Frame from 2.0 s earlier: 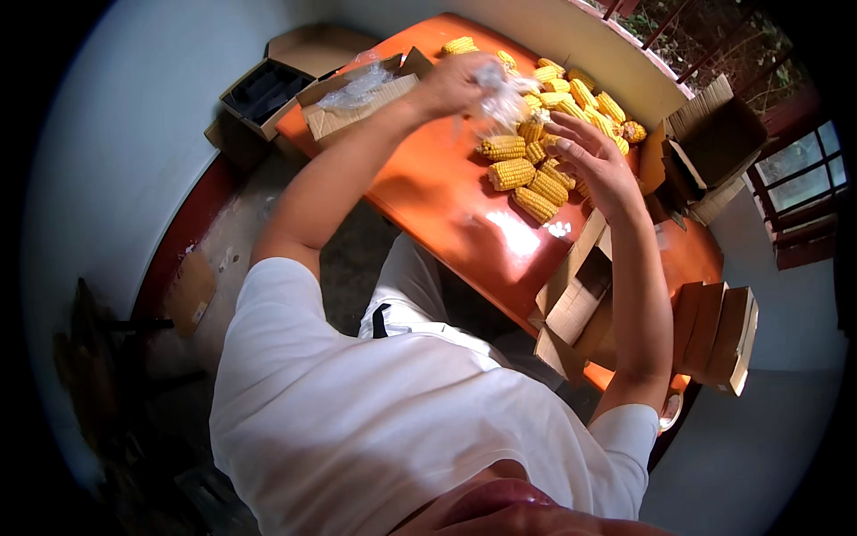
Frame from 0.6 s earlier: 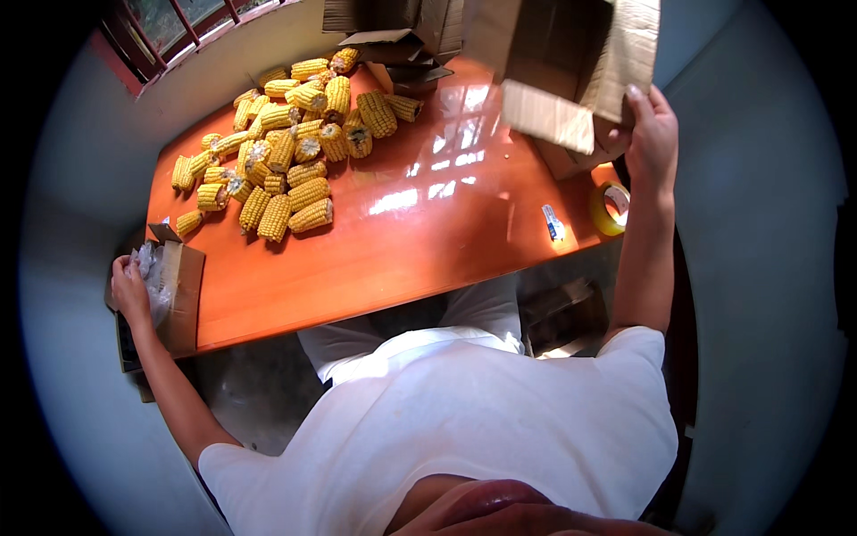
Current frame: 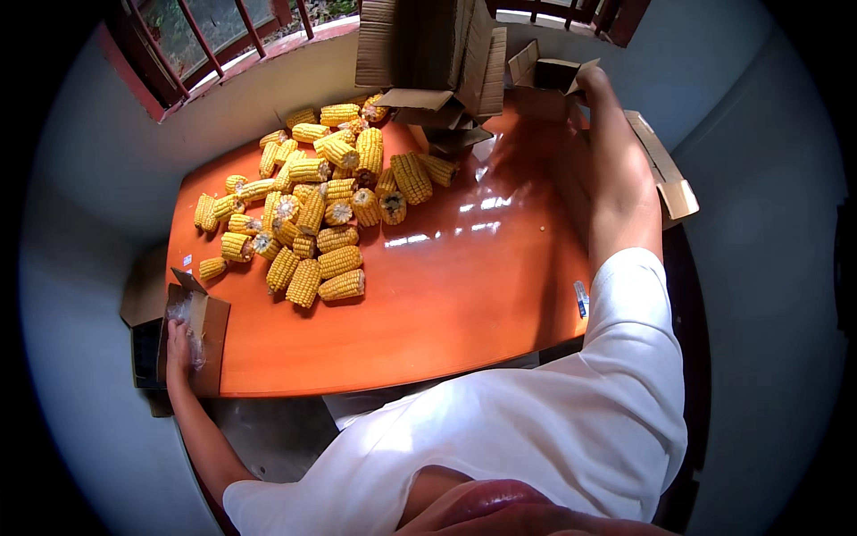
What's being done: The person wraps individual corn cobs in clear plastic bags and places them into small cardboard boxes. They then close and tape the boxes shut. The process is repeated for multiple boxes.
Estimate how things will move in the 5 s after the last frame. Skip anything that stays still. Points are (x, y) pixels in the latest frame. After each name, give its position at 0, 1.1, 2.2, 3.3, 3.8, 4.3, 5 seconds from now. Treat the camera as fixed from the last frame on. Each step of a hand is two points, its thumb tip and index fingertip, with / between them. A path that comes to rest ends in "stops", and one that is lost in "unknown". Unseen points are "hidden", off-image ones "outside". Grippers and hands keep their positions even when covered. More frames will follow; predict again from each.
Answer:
empty open cardboard box: (546, 86) (530, 119) stops
cardboard box of corn: (663, 167) (631, 160) (466, 281) (476, 314) (467, 318) (465, 330) (441, 317)
stacked closed cardboard boxes: hidden (580, 183) (407, 287) hidden hidden hidden (443, 312)
strip of clear tape: hidden hidden (473, 280) (507, 304) (494, 307) (452, 317) (431, 311)
left hand: (182, 325)/(183, 323) (478, 194)/(483, 177) (414, 341)/(405, 301) (503, 305)/(491, 296) (482, 306)/(472, 302) (427, 284)/(447, 241) (410, 334)/(403, 290)
right hand: (575, 79)/(574, 84) (657, 176)/(647, 170) (517, 283)/(486, 277) (483, 379)/(505, 302) (490, 380)/(497, 303) (460, 248)/(438, 227) (435, 307)/(436, 302)

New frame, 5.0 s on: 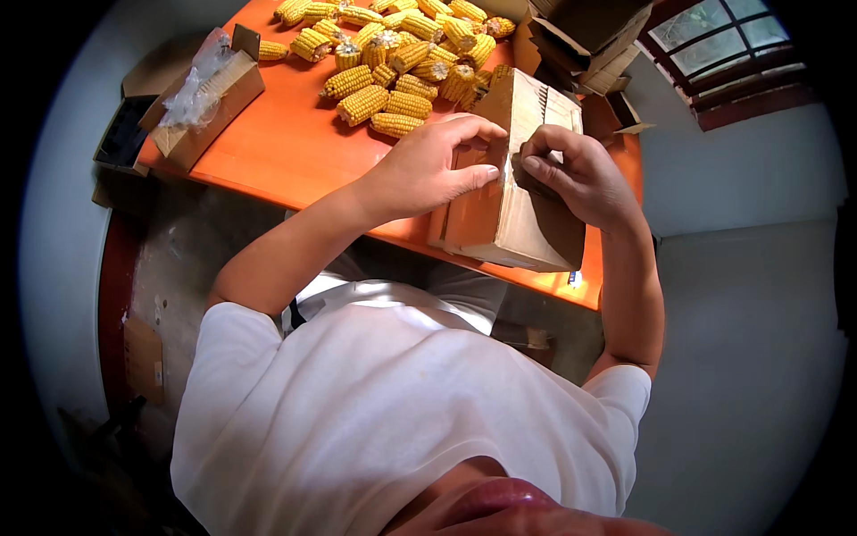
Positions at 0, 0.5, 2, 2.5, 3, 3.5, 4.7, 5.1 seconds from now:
cardboard box of corn: (522, 174) (521, 182) (559, 180) (560, 178) (559, 175) (573, 193) (556, 210) (548, 207)
strip of clear tape: (520, 163) (520, 159) (578, 222) hidden hidden hidden hidden hidden
torn strip of tape with cardboard: (623, 171) (623, 171) (623, 171) (626, 149) (614, 153) (617, 265) (503, 357) hidden
left hand: (490, 171)/(503, 136) (497, 160)/(504, 153) (517, 271)/(564, 211) (518, 268)/(555, 208) (514, 268)/(558, 215) (513, 262)/(557, 210) (490, 236)/(535, 219) (471, 257)/(516, 240)
right hand: (525, 163)/(521, 163) (535, 152)/(533, 148) (584, 218)/(578, 212) (567, 140)/(567, 109) (579, 138)/(572, 134) (615, 268)/(614, 261) (508, 363)/(506, 366) (529, 361)/(531, 359)

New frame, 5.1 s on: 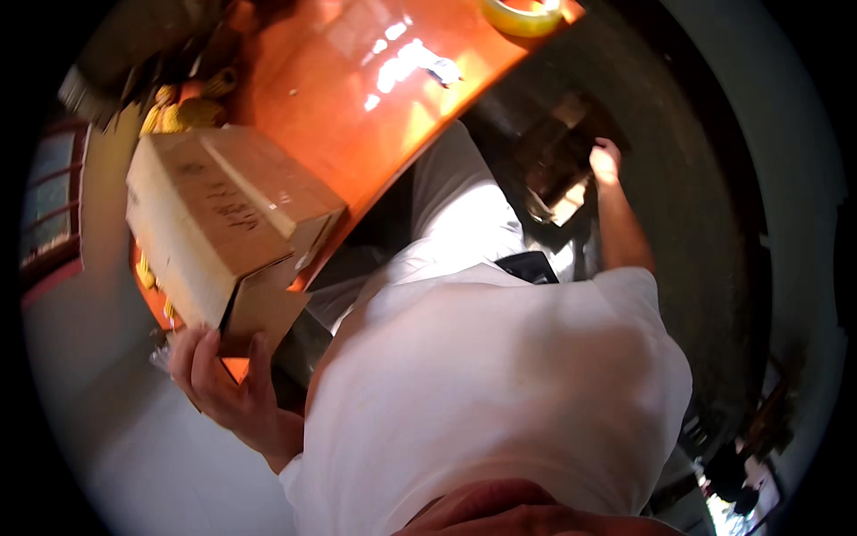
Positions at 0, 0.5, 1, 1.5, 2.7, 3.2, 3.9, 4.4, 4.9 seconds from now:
cardboard box of corn: (208, 228) (178, 244) (168, 250) (184, 282) stops
corn cob: hidden hidden (229, 200) (229, 200) (85, 189) (103, 186) (76, 213) (69, 240) (67, 272)
clear plastic bag: hidden hidden hidden hidden (76, 221) (87, 210) (81, 248) (105, 283) (84, 288)
left hand: (252, 327)/(212, 323) (262, 309)/(227, 319) (268, 309)/(227, 292) (224, 333)/(150, 350) (88, 257)/(76, 231) (94, 238)/(77, 242) (94, 281)/(72, 274) (92, 295)/(101, 280) (102, 306)/(88, 285)
right hand: (591, 144)/(591, 138) (224, 257)/(211, 241) (169, 244)/(182, 197) (227, 191)/(189, 206) (75, 184)/(76, 179) (84, 193)/(97, 188) (65, 241)/(70, 198) (65, 269)/(60, 217) (76, 300)/(52, 249)

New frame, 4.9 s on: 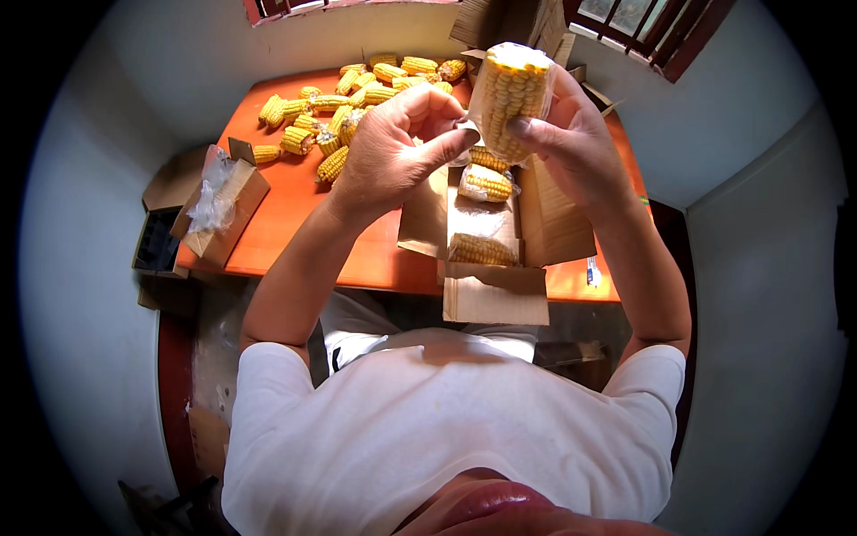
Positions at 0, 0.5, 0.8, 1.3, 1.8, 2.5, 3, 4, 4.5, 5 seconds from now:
corn cob: (513, 99) (497, 70) (479, 83) (479, 62) (404, 63) hidden hidden hidden hidden hidden
corn cob: (489, 159) (489, 159) (489, 159) (489, 159) (489, 159) (489, 159) (496, 130) (514, 56) (503, 60) (478, 53)
clear plastic bag: (489, 114) (435, 84) (447, 94) (424, 100) (399, 94) (389, 64) (425, 103) (425, 86) (408, 111) (421, 66)
clear plastic bag: hidden hidden hidden hidden hidden hidden hidden (481, 71) (454, 57) (456, 71)
left hand: (470, 134)/(472, 109) (358, 94)/(369, 115) (439, 118)/(431, 95) (352, 64)/(370, 75) (390, 54)/(380, 57) (385, 38)/(387, 42) (477, 170)/(484, 153) (456, 95)/(449, 64) (431, 60)/(434, 82) (441, 76)/(437, 57)
right hand: (516, 122)/(508, 67) (504, 85)/(491, 37) (480, 97)/(474, 51) (478, 94)/(475, 44) (418, 81)/(415, 50) (487, 96)/(483, 93) (520, 168)/(507, 152) (539, 53)/(500, 42) (522, 36)/(485, 34) (477, 29)/(459, 32)

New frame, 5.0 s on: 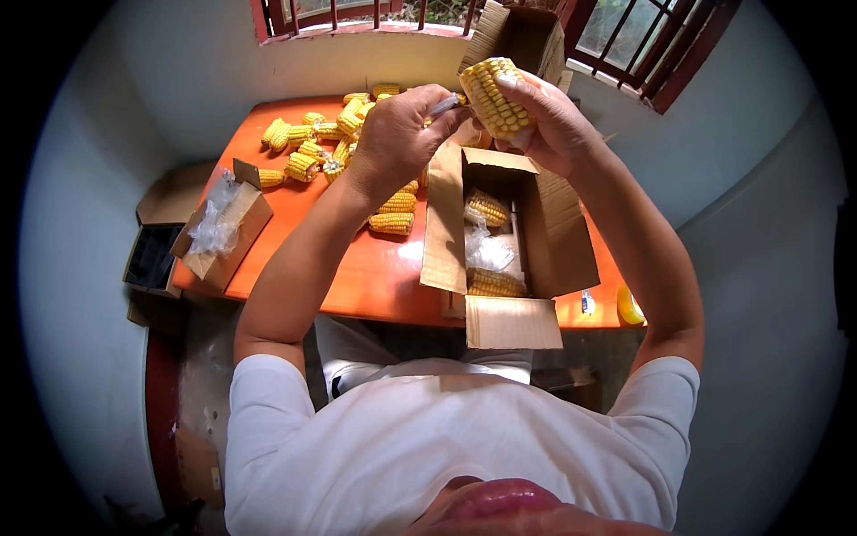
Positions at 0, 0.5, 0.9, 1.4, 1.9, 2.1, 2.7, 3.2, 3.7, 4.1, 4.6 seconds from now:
corn cob: (497, 98) (482, 79) (476, 76) (470, 60) (403, 88) (400, 95) hidden hidden hidden hidden hidden
corn cob: (486, 209) (486, 209) (486, 209) (486, 209) (486, 209) (486, 209) (486, 209) (479, 207) (506, 195) (539, 116) (495, 95)
clear plastic bag: (442, 107) (415, 99) (426, 154) (392, 158) (366, 130) (384, 97) (386, 88) (418, 109) (394, 176) (413, 182) (413, 175)
clear plastic bag: (475, 114) (477, 105) (436, 80) (426, 87) (387, 104) (391, 96) (386, 88) hidden hidden hidden hidden
clear plastic bag: hidden hidden hidden hidden hidden hidden hidden hidden (489, 204) (498, 119) (473, 95)
left hand: (461, 118)/(457, 99) (443, 94)/(440, 71) (380, 74)/(412, 74) (391, 88)/(398, 88) (399, 72)/(390, 77) (392, 78)/(386, 79) (383, 60)/(384, 65) (380, 39)/(386, 38) (442, 102)/(450, 94) (491, 137)/(491, 111) (469, 111)/(466, 101)
right hand: (500, 76)/(479, 75) (483, 64)/(468, 57) (469, 74)/(466, 51) (454, 87)/(463, 43) (406, 111)/(401, 61) (393, 121)/(393, 84) (451, 101)/(447, 95) (491, 218)/(478, 198) (515, 205)/(501, 166) (534, 116)/(514, 86) (511, 74)/(475, 58)

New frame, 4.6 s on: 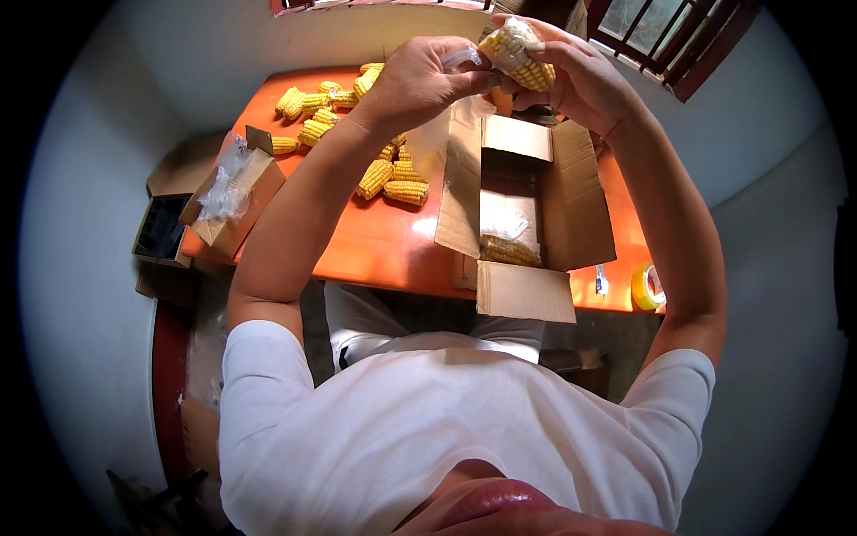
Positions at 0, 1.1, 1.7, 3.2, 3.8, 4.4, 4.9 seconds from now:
corn cob: (518, 58) (500, 45) (474, 50) hidden hidden hidden hidden
corn cob: (509, 252) (509, 252) (509, 252) (498, 240) (510, 62) (477, 45) (469, 40)
clear plastic bag: (431, 137) (423, 139) (403, 122) (422, 89) (422, 124) (418, 121) (420, 133)
clear plastic bag: (495, 60) (471, 46) (448, 68) hidden hidden hidden hidden
clear plastic bag: (505, 224) (505, 224) (505, 224) (493, 227) (494, 58) (459, 22) (461, 29)
left hand: (492, 76)/(488, 66) (437, 66)/(441, 80) (425, 42)/(419, 37) (409, 14)/(404, 18) (469, 79)/(462, 76) (426, 43)/(433, 19) (385, 41)/(418, 39)
right hand: (535, 40)/(498, 24) (485, 59)/(475, 29) (463, 73)/(470, 34) (515, 246)/(490, 215) (511, 49)/(487, 42) (479, 28)/(457, 34) (462, 46)/(459, 19)

